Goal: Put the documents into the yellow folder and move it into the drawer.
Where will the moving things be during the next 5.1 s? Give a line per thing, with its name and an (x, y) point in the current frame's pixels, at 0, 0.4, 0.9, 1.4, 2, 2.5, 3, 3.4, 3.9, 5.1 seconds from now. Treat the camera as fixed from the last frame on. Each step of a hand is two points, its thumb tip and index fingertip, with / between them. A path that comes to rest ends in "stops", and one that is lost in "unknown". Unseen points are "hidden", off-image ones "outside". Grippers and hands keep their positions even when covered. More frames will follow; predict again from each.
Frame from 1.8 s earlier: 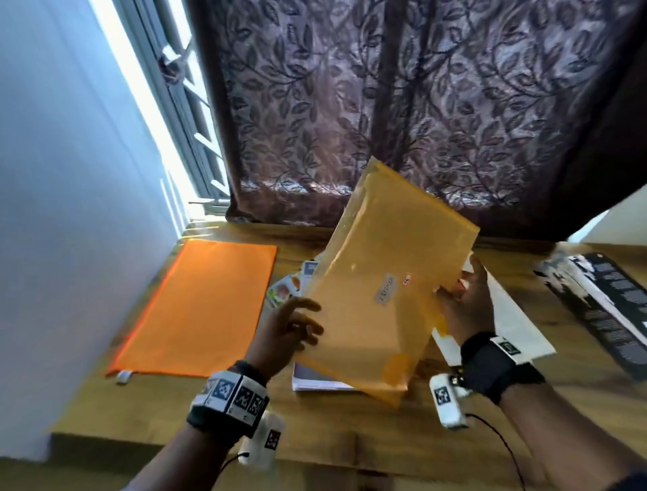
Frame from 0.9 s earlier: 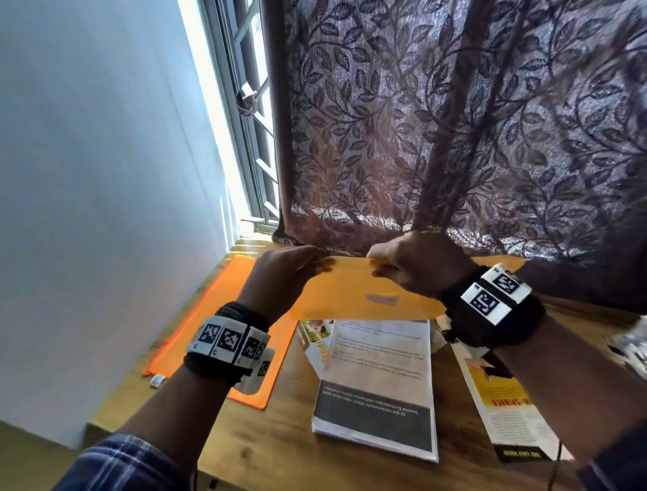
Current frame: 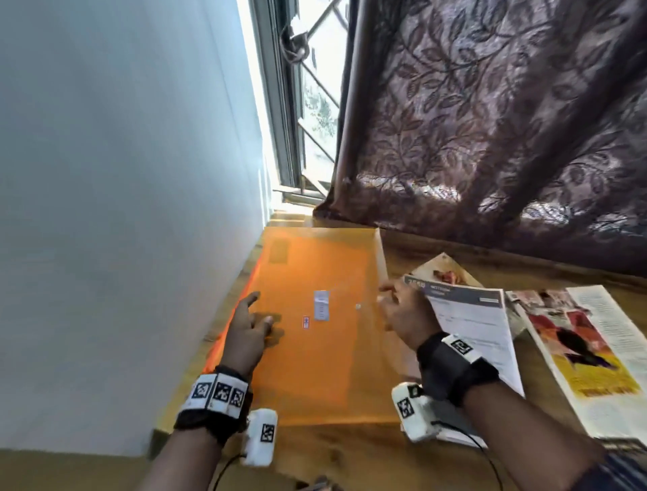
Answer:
translucent yellow folder: (323, 324) (307, 345) (309, 347) (312, 347) (313, 336) (313, 336) (313, 336) (313, 336) (313, 336) (306, 346)
stack of printed documents: (470, 339) (470, 339) (470, 339) (470, 339) (457, 354) (457, 350) (478, 316) (500, 289) (497, 298) (459, 316)
left hand: (269, 319)/(260, 293) (289, 360)/(269, 309) (299, 359)/(270, 322) (299, 362)/(273, 318) (429, 399)/(422, 373) (436, 396)/(421, 374) (445, 301)/(440, 290) (466, 281)/(459, 268) (462, 292)/(450, 278) (355, 351)/(362, 334)
right hand: (379, 296)/(375, 286) (341, 339)/(342, 323) (347, 321)/(347, 322) (407, 321)/(405, 323) (501, 356)/(510, 361) (499, 355)/(497, 350) (531, 328)/(531, 317) (533, 304)/(538, 291) (530, 317)/(542, 298) (485, 328)/(488, 324)

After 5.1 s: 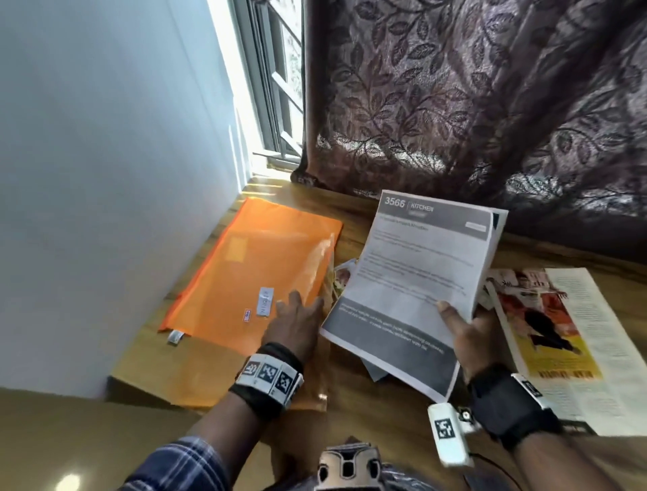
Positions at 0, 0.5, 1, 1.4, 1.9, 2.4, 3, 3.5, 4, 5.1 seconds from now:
translucent yellow folder: (263, 309) (264, 308) (265, 309) (264, 310) (266, 311) (274, 309) (278, 307) (283, 305) (284, 309) (279, 314)
stack of printed documents: (417, 289) (391, 289) (390, 327) (384, 323) (368, 288) (345, 298) (302, 303) (278, 295) (279, 299) (278, 304)
left hand: (307, 316)/(318, 300) (298, 327)/(298, 299) (310, 335)/(302, 281) (304, 340)/(302, 280) (301, 345)/(311, 284) (319, 340)/(324, 285) (323, 331)/(332, 284) (338, 333)/(335, 286) (338, 354)/(332, 298) (251, 408)/(264, 374)
right hand: (439, 302)/(441, 297) (413, 295)/(414, 300) (418, 324)/(409, 319) (402, 310)/(393, 298) (394, 285)/(387, 279) (364, 295)/(360, 292) (344, 301)/(338, 306) (329, 302)/(318, 309) (345, 312)/(335, 308) (305, 430)/(322, 399)

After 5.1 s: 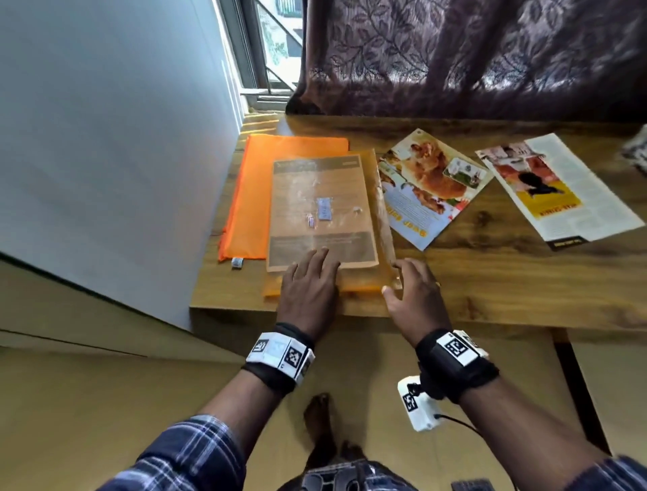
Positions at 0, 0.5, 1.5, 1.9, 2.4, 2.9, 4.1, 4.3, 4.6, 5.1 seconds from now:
translucent yellow folder: (327, 218) (330, 219) (330, 219) (330, 219) (330, 219) (330, 219) (337, 230) (351, 246) (360, 260) (397, 331)
stack of printed documents: (320, 211) (320, 211) (320, 211) (320, 211) (320, 211) (320, 211) (327, 224) (340, 239) (350, 255) (381, 331)
wooden desk drawer: hidden (399, 330) (381, 333) (384, 359) (387, 376) (364, 401) stops
left hand: (334, 287)/(337, 258) (334, 352)/(330, 345) (246, 345)/(282, 344) (234, 423)/(273, 420) outside (317, 437)/(331, 429) (295, 284)/(291, 294) (326, 314)/(318, 324) (301, 281)/(294, 299) (276, 280)/(279, 284)
right hand: (385, 289)/(391, 265) (404, 350)/(395, 354) (441, 358)/(397, 349) (457, 444)/(410, 420) outside (446, 439)/(428, 435) (399, 267)/(402, 267) (381, 275)/(393, 270) (394, 300)/(402, 291) (469, 368)/(477, 351)

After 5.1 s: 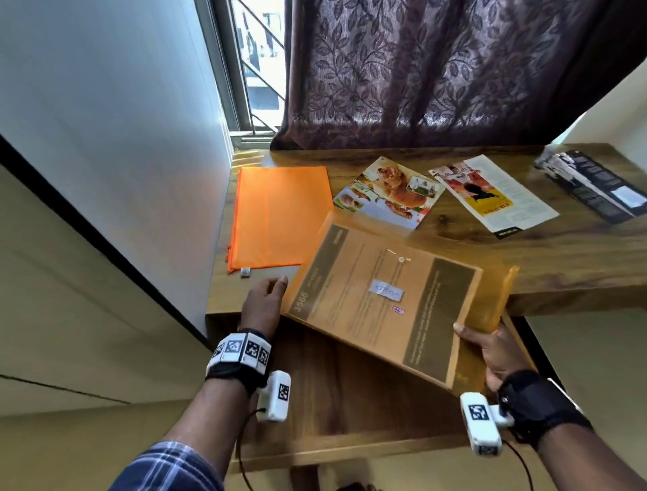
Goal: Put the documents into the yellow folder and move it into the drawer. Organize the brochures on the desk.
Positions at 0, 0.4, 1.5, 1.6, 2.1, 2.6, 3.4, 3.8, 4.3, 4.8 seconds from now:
translucent yellow folder: (394, 296) (420, 383) (417, 389) (421, 392) (492, 403) (492, 403) hidden hidden hidden hidden
stack of printed documents: (382, 299) (411, 383) (414, 392) (417, 395) (489, 406) (489, 406) hidden hidden hidden hidden
wooden desk drawer: (369, 390) (369, 390) (369, 390) (369, 390) (402, 383) (397, 360) hidden hidden hidden hidden
Boar Island brochure: (390, 194) (390, 194) (390, 194) (390, 194) (390, 194) (390, 194) (390, 194) (390, 194) (392, 199) (382, 206)
left hand: (285, 279)/(286, 284) (305, 370)/(301, 355) (309, 413)/(314, 383) (304, 413)/(311, 386) (400, 458)/(410, 437) (386, 412)/(405, 369) (365, 301)/(376, 279) (388, 291)/(377, 281) (408, 241)/(400, 229) (401, 230)/(390, 220)
right hand: (452, 328)/(456, 314) (477, 363)/(476, 352) (455, 370)/(447, 365) (455, 374)/(451, 370) (443, 448)/(427, 435) (427, 406)/(402, 367) (405, 315)/(389, 275) (395, 298)/(389, 276) (423, 223)/(413, 215) (415, 185)/(417, 171)

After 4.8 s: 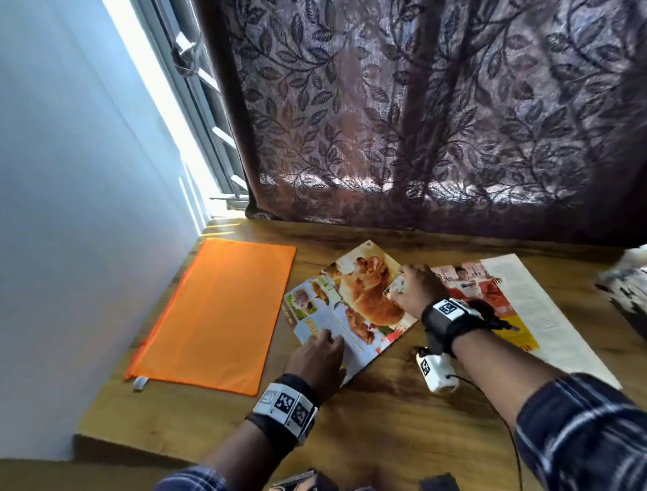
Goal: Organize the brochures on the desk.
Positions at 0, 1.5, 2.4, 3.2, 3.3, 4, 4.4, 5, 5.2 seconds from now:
Boar Island brochure: (354, 307) (373, 295) (381, 302) (389, 320) (391, 321) (393, 338) stops
Head-Spinner brochure: (521, 319) (521, 319) (521, 319) (521, 319) (521, 319) (498, 321) (507, 325) (505, 325) (517, 321)
left hand: (343, 365)/(338, 343) (343, 338)/(331, 300) (320, 264)/(333, 253) (340, 295)/(347, 281) (343, 295)/(349, 285) (340, 313)/(327, 288) (482, 368)/(479, 335) (495, 370)/(490, 363) (502, 371)/(494, 351)
right hand: (388, 296)/(400, 274) (423, 270)/(421, 268) (467, 291)/(481, 274) (435, 292)/(431, 281) (435, 292)/(433, 282) (511, 306)/(508, 297) (556, 331)/(570, 321) (564, 321)/(573, 320) (583, 322)/(580, 317)

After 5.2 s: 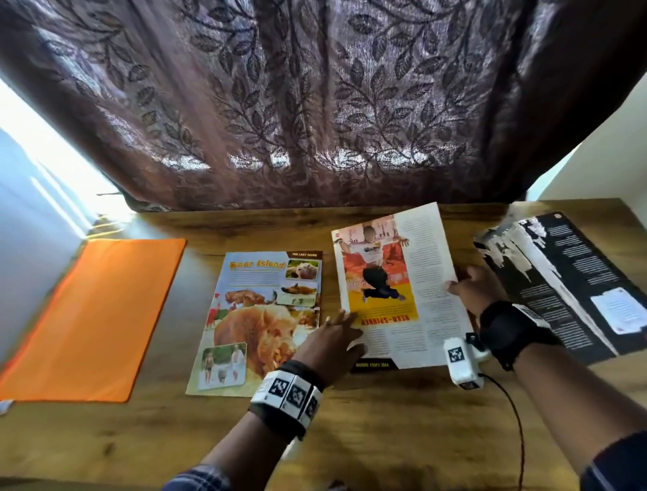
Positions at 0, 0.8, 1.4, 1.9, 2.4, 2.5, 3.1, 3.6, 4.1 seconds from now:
Boar Island brochure: (260, 321) (260, 321) (260, 321) (260, 321) (260, 321) (260, 321) (260, 321) (247, 397) hidden
Head-Spinner brochure: (400, 289) (395, 291) (324, 280) (260, 316) (268, 280) (263, 279) (240, 322) (241, 324) (251, 304)
left hand: (364, 343)/(365, 323) (333, 294)/(339, 282) (288, 264)/(257, 224) (311, 250)/(326, 215) (247, 258)/(253, 257) (243, 261)/(251, 259) (220, 315)/(215, 299) (217, 323)/(212, 305) (227, 286)/(219, 281)
right hand: (450, 284)/(450, 278) (442, 283)/(441, 280) (400, 257)/(398, 252) (321, 246)/(319, 244) (383, 225)/(398, 203) (371, 233)/(377, 227) (313, 290)/(315, 288) (308, 293)/(318, 283) (321, 278)/(325, 269)

